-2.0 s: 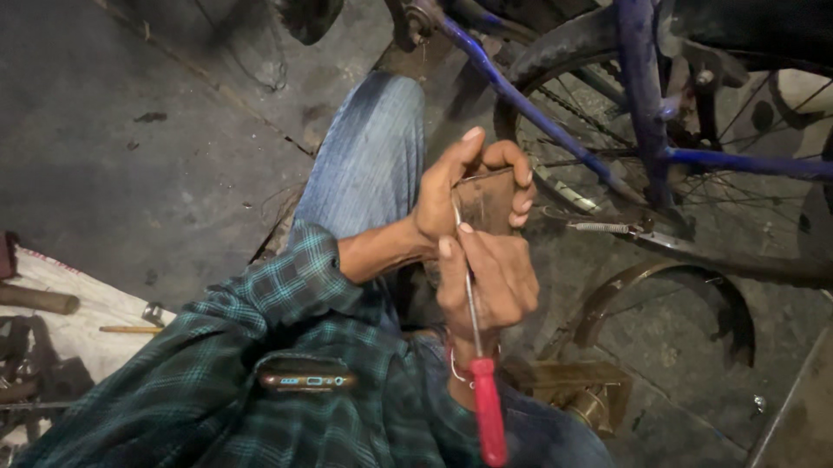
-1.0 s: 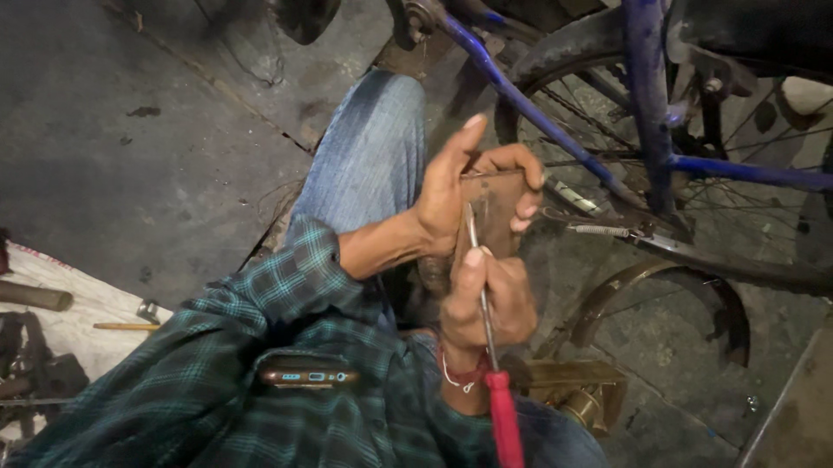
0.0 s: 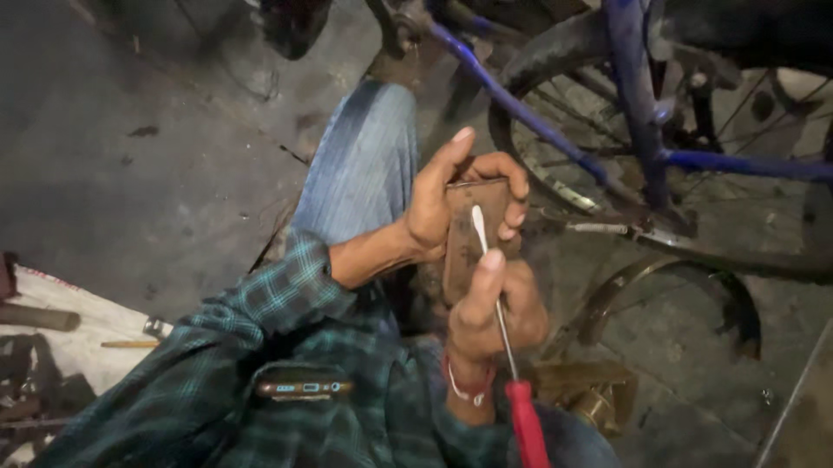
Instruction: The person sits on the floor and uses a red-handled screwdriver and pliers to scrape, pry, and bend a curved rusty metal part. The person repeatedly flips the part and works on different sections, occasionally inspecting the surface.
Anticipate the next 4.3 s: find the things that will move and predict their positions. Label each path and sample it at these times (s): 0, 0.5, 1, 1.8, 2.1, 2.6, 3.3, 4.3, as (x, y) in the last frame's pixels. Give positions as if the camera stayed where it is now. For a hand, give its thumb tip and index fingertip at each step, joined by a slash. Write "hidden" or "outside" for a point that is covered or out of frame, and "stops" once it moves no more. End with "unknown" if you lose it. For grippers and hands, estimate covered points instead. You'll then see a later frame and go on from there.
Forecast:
red-handled screwdriver: (505, 343) (520, 326) (520, 326) (512, 328) (520, 319) (482, 330) (509, 334) (519, 321)
curved rusty metal mudguard piece: (474, 234) (477, 233) (478, 233) (477, 231) (476, 229) (467, 216) (472, 236) (494, 217)
left hand: (472, 125)/(524, 186) (474, 130)/(523, 188) (474, 139)/(519, 194) (470, 137)/(524, 192) (461, 127)/(523, 181) (456, 123)/(514, 184) (466, 132)/(519, 189) (495, 119)/(541, 172)
right hand: (506, 242)/(493, 261) (516, 232)/(503, 230) (504, 235)/(500, 227) (504, 228)/(499, 226) (517, 241)/(507, 228) (481, 228)/(486, 215) (497, 228)/(494, 208) (516, 235)/(527, 208)

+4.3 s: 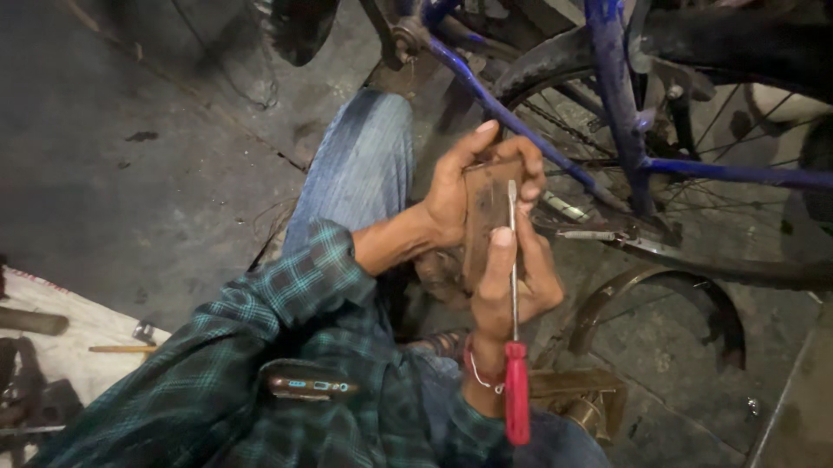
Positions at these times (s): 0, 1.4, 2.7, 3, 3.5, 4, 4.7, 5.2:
red-handled screwdriver: (514, 315) (427, 193) hidden hidden (375, 172) (453, 151) (435, 162) (419, 172)
curved rusty metal mudguard piece: (488, 216) (455, 130) (438, 121) (435, 119) (435, 128) (429, 131) (400, 154) (424, 144)
left hand: (486, 125)/(529, 172) (407, 112)/(420, 99) (365, 113)/(383, 112) (363, 115)/(379, 115) (357, 119)/(376, 115) (365, 127)/(379, 122) (338, 113)/(333, 100) (368, 112)/(357, 87)
right hand: (509, 232)/(518, 208) (427, 202)/(428, 196) (403, 159)/(404, 162) (411, 161)/(411, 167) (411, 163)/(410, 172) (427, 170)/(428, 178) (398, 202)/(394, 207) (421, 181)/(419, 191)

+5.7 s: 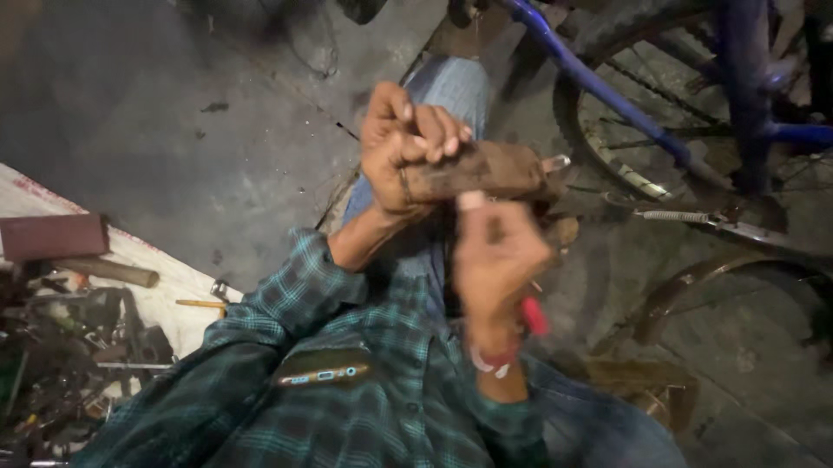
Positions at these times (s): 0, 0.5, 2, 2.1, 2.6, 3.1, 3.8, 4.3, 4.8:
red-handled screwdriver: (513, 276) (502, 283) (539, 290) (550, 291) (561, 292) (554, 302) hidden hidden hidden
curved rusty metal mudguard piece: (489, 172) (491, 185) (499, 203) (494, 202) (497, 204) (506, 210) (459, 238) (493, 214) (488, 221)
left hand: (422, 138)/(407, 108) (425, 163)/(412, 129) (436, 185)/(425, 158) (433, 186)/(422, 158) (440, 191)/(428, 167) (438, 193)/(429, 164) (436, 149)/(467, 115) (455, 175)/(474, 152) (469, 211)/(466, 160)
right hand: (468, 185)/(470, 201) (471, 202)/(476, 223) (479, 217)/(486, 231) (489, 220)/(492, 232) (478, 230)/(482, 241) (505, 236)/(515, 253) (525, 287)/(509, 276) (521, 288)/(508, 275) (521, 279)/(513, 271)

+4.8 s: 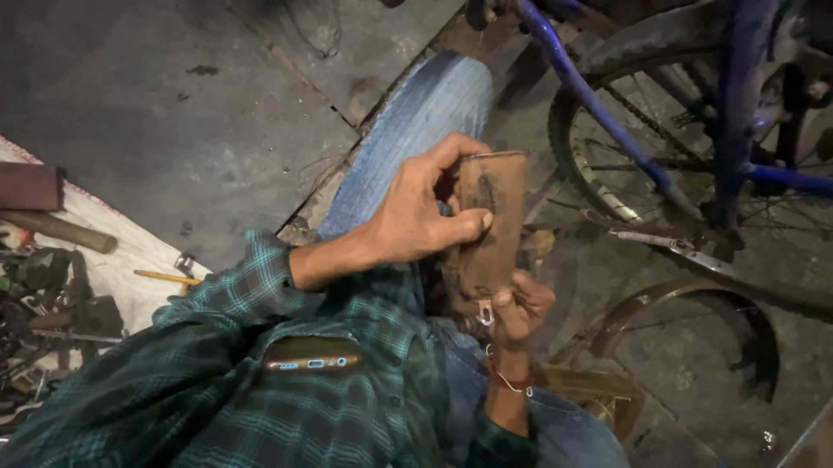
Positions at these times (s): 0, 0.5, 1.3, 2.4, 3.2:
curved rusty metal mudguard piece: (492, 229) (485, 221) (501, 214) (519, 227) (496, 221)
left hand: (485, 217)/(488, 165) (486, 167)/(482, 152) (498, 239)/(507, 125) (507, 155)/(521, 157) (494, 139)/(502, 134)
right hand: (510, 290)/(501, 280) (499, 283)/(496, 264) (503, 279)/(490, 273) (542, 285)/(514, 294) (502, 289)/(519, 282)

